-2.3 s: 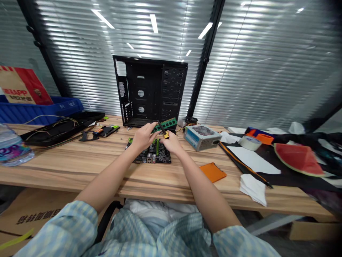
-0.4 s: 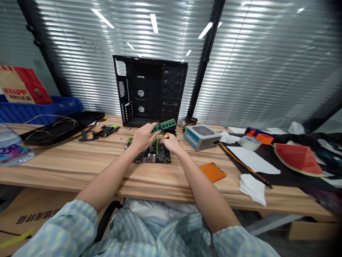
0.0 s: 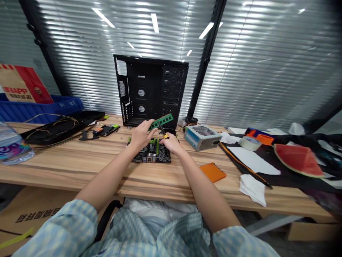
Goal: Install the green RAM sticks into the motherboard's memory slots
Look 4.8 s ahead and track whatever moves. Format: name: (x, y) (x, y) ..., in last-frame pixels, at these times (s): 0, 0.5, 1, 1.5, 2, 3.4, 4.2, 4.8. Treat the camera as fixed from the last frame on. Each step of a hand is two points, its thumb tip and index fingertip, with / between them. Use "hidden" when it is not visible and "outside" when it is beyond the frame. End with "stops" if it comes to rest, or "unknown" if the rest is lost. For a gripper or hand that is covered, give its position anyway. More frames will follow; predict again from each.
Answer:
green RAM stick: (161, 121) (162, 123) (162, 124) (161, 124) (161, 125) (158, 131) stops
left hand: (156, 129)/(155, 120) (157, 130)/(156, 122) (158, 130)/(157, 122) (158, 131)/(156, 122) (155, 133)/(154, 120) (157, 141)/(151, 113) stops
right hand: (160, 141)/(161, 138) (160, 142)/(161, 139) (160, 142)/(161, 138) (161, 142)/(162, 140) (170, 139)/(170, 135) (174, 128)/(172, 129) stops

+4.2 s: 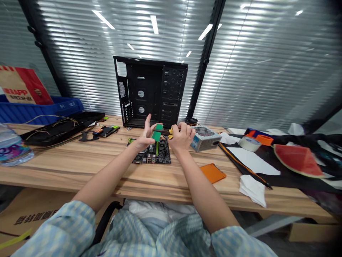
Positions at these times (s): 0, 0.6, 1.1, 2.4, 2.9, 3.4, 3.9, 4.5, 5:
green RAM stick: (158, 133) (158, 133) (165, 125) (165, 127) (164, 127) (165, 126) (164, 126) (159, 131) (160, 134)
left hand: (156, 140)/(151, 113) (157, 141)/(152, 115) (163, 137)/(155, 121) (159, 134)/(160, 126) (159, 134)/(160, 126) (160, 135)/(151, 120) (165, 132)/(149, 125) (164, 129)/(148, 126) (162, 127)/(149, 127)
right hand: (173, 131)/(172, 130) (172, 130)/(171, 130) (166, 137)/(168, 136) (160, 140)/(163, 139) unknown

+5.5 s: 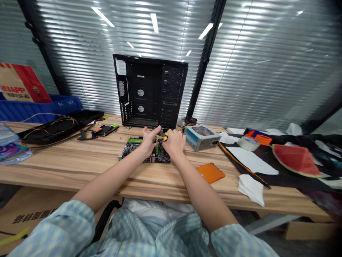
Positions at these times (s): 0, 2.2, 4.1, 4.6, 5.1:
green RAM stick: (159, 133) (158, 132) (159, 133) (160, 134) (163, 124)

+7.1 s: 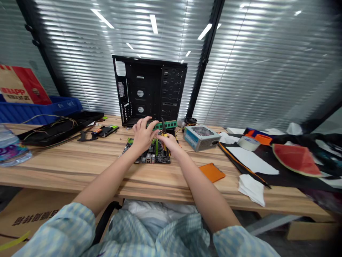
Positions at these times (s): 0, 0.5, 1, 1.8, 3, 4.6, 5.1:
left hand: (158, 130)/(157, 122) (158, 131)/(155, 121) (157, 130)/(157, 123) (157, 130)/(157, 123) (157, 131)/(157, 123) (158, 129)/(150, 123) (161, 128)/(143, 124)
right hand: (155, 135)/(159, 137) (157, 135)/(160, 138) (159, 138)/(161, 138) (159, 140)/(161, 138) (159, 141)/(161, 138) (165, 141)/(166, 139) (165, 142)/(168, 137)

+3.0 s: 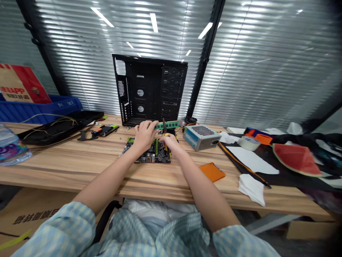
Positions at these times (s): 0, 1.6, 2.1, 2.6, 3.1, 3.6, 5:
green RAM stick: (165, 125) (165, 128) (161, 130) (160, 134) (159, 134) stops
left hand: (157, 130)/(158, 122) (159, 129)/(150, 122) (161, 127)/(143, 124) stops

